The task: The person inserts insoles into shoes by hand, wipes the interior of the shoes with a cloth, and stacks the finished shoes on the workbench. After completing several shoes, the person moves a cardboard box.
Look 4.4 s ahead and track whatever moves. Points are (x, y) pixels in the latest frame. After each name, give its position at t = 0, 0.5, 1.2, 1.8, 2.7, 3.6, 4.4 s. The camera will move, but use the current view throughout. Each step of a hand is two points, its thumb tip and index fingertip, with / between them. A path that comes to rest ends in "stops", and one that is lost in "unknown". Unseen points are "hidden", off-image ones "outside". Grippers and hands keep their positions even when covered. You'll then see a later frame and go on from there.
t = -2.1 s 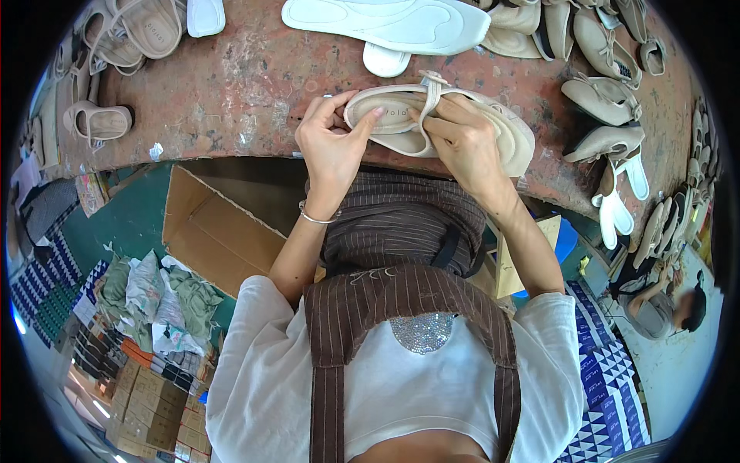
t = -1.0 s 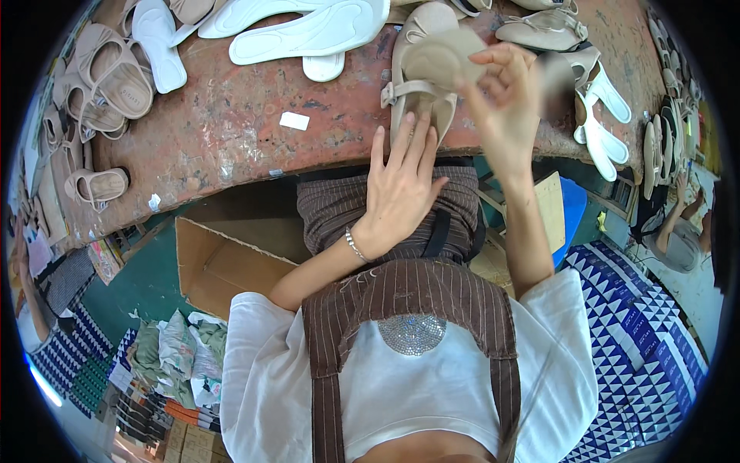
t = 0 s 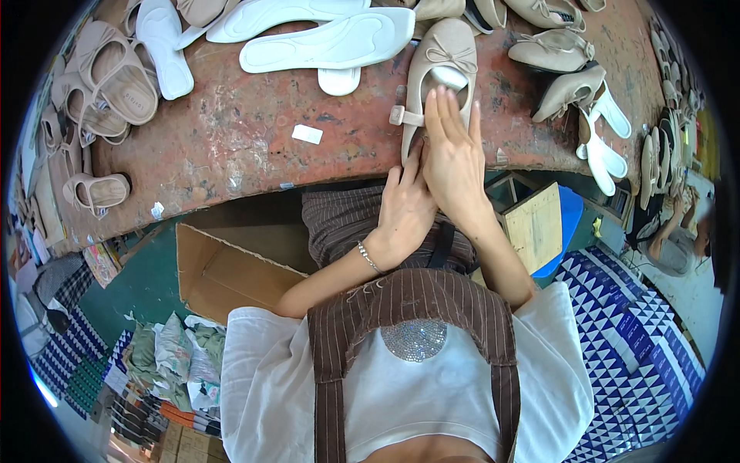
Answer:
beige bow flat shoe: (441, 87) (440, 75) (74, 110) hidden hidden hidden hidden
beige bow flat shoe: hidden hidden outside outside (395, 130) (394, 133) (433, 85)
beige and white insole: (327, 44) (327, 44) (325, 36) (532, 120) (424, 137) (412, 134) (441, 123)
left hand: (432, 188)/(433, 162) (427, 182)/(430, 149) (53, 225)/(45, 228) outside (341, 144)/(312, 126) (321, 129)/(321, 128) (439, 185)/(435, 153)
right hand: (438, 124)/(437, 86) (439, 86)/(440, 68) (334, 46)/(317, 21) (534, 107)/(529, 75) (409, 151)/(395, 136) (380, 156)/(345, 143) (450, 144)/(440, 111)

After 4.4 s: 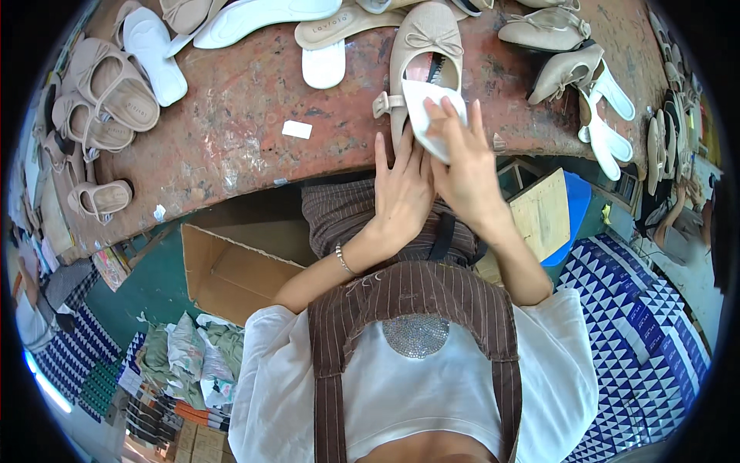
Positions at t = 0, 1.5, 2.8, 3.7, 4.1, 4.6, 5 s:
beige bow flat shoe: (424, 75) (284, 87) (50, 134) stops
beige bow flat shoe: hidden (342, 52) (342, 52) (342, 52) (353, 71) (369, 127) (367, 130)
beige and white insole: hidden hidden hidden (643, 141) (567, 126) (401, 133) (374, 133)
stack of beige and white insoles: (606, 122) (606, 122) outside outside stops
left hand: (436, 177)/(430, 144) (278, 193)/(264, 174) (546, 11)/outside outside (337, 120)/(337, 117) (312, 155)/(277, 136) (313, 145)/(286, 132)
right hand: (444, 134)/(431, 101) (583, 148)/(584, 130) (561, 18)/outside (650, 167)/(644, 138) (603, 113)/(564, 61) (398, 146)/(380, 133) (358, 144)/(347, 136)

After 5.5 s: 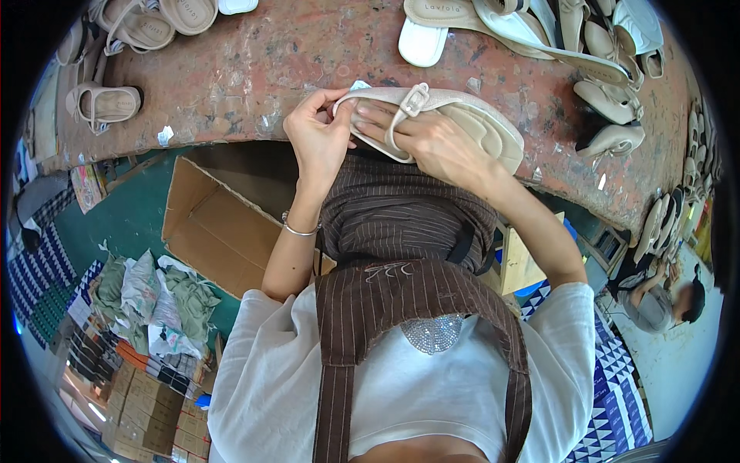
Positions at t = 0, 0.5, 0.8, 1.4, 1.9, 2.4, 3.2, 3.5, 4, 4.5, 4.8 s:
beige bow flat shoe: (423, 124) (448, 102) (478, 95) (472, 87) (480, 84) (479, 79) hidden hidden hidden hidden hidden
beige bow flat shoe: outside outside outside outside outside outside outside outside (466, 120) (455, 123) (449, 113)
beige and white insole: (445, 127) (464, 103) (497, 104) (478, 103) (483, 91) hidden hidden hidden hidden hidden hidden
beige and white insole: hidden hidden hidden hidden hidden hidden (555, 68) (590, 151) (579, 161) (498, 143) (463, 123)
left hand: (352, 100)/(349, 93) (379, 124)/(373, 128) (475, 185)/(476, 157) (458, 171)/(465, 140) (458, 167)/(472, 137) (458, 169)/(466, 142) outside outside (414, 135)/(452, 121) (385, 128)/(354, 97) (399, 107)/(367, 78)
right hand: (410, 144)/(378, 124) (493, 113)/(491, 93) (518, 112)/(527, 99) (468, 124)/(472, 85) (479, 95)/(485, 79) (478, 82)/(477, 80) (582, 64)/(603, 64) (609, 136)/(609, 115) (580, 163)/(594, 125) (493, 159)/(489, 136) (441, 124)/(435, 115)

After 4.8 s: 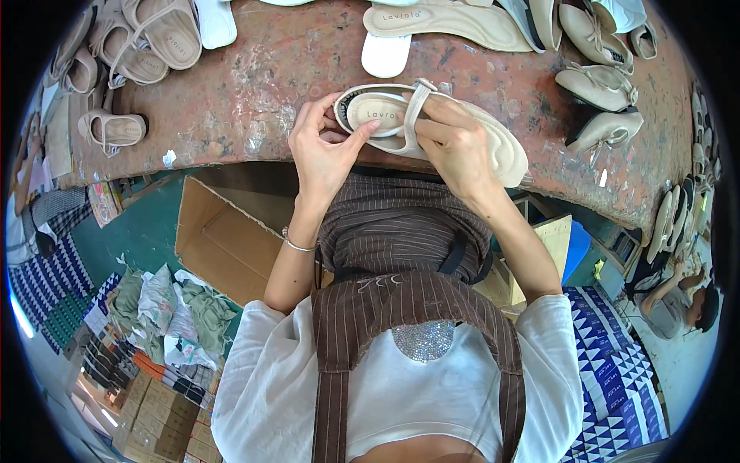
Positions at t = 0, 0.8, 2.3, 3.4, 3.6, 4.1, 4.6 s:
beige bow flat shoe: (422, 123) (423, 130) (462, 81) (167, 12) hidden hidden hidden
beige and white insole: (439, 131) (445, 134) (469, 85) hidden hidden hidden hidden
beige and white insole: (445, 22) (445, 22) (445, 22) (450, 23) (446, 27) (572, 92) (595, 178)
left hand: (375, 121)/(344, 96) (350, 98)/(346, 102) (447, 176)/(455, 146) (129, 120)/(120, 95) (192, 19)/outside (425, 21)/outside outside
right hand: (417, 134)/(409, 126) (401, 144)/(381, 127) (464, 96)/(460, 73) (473, 53)/(460, 20) (456, 45)/(442, 4) (556, 118)/(566, 81) (617, 174)/(583, 123)

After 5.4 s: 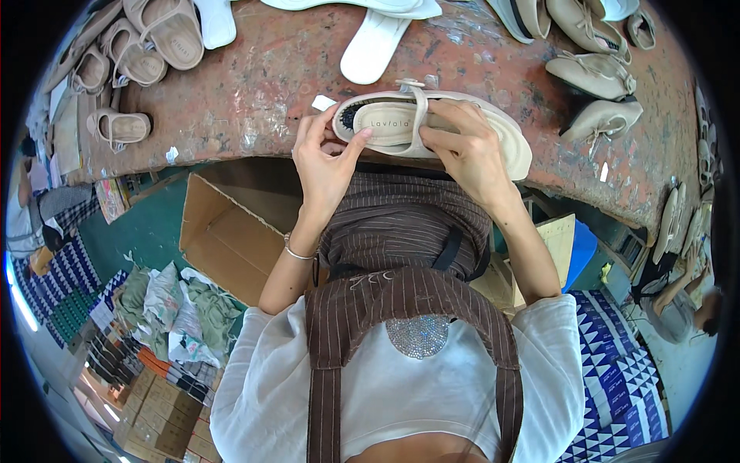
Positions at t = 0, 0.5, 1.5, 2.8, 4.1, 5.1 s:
beige bow flat shoe: (422, 124) (410, 120) (455, 94) (457, 78) hidden hidden
beige bow flat shoe: outside outside outside outside outside (397, 117)
beige and white insole: (442, 133) (437, 130) (466, 96) (465, 78) hidden hidden
beige and white insole: outside outside outside outside outside (495, 120)
left hand: (368, 131)/(340, 108) (364, 118)/(347, 110) (451, 186)/(446, 160) (443, 176)/(451, 144) outside (331, 136)/(307, 114)
right hand: (435, 144)/(424, 131) (415, 135)/(406, 126) (483, 109)/(494, 91) (458, 95)/(459, 64) outside (506, 139)/(506, 95)

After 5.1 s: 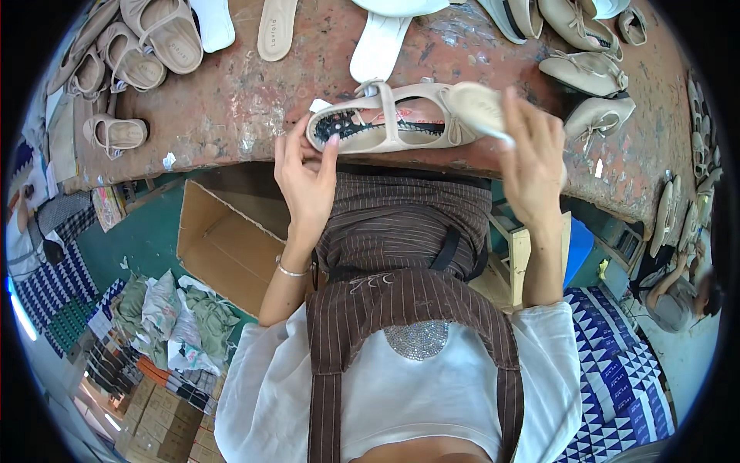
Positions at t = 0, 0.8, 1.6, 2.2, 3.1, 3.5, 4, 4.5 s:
beige bow flat shoe: (399, 119) (410, 124) (436, 90) (437, 74) (435, 75) (430, 78) hidden hidden
beige and white insole: (497, 122) (417, 121) (440, 78) (437, 74) (436, 68) (425, 72) hidden hidden
beige and white insole: (402, 6) (402, 6) (402, 6) (402, 6) (402, 6) outside (388, 11) (531, 90)
left hand: (335, 136)/(311, 114) (348, 113)/(333, 103) (396, 146)/(384, 150) (441, 176)/(442, 148) (434, 171)/(441, 146) (440, 156)/(432, 136) unknown
right hand: (507, 141)/(507, 98) (383, 128)/(372, 118) (478, 57)/(499, 33) (436, 89)/(426, 59) (437, 85)/(434, 60) (429, 9)/(422, 2) (370, 7)/outside (534, 100)/(508, 56)

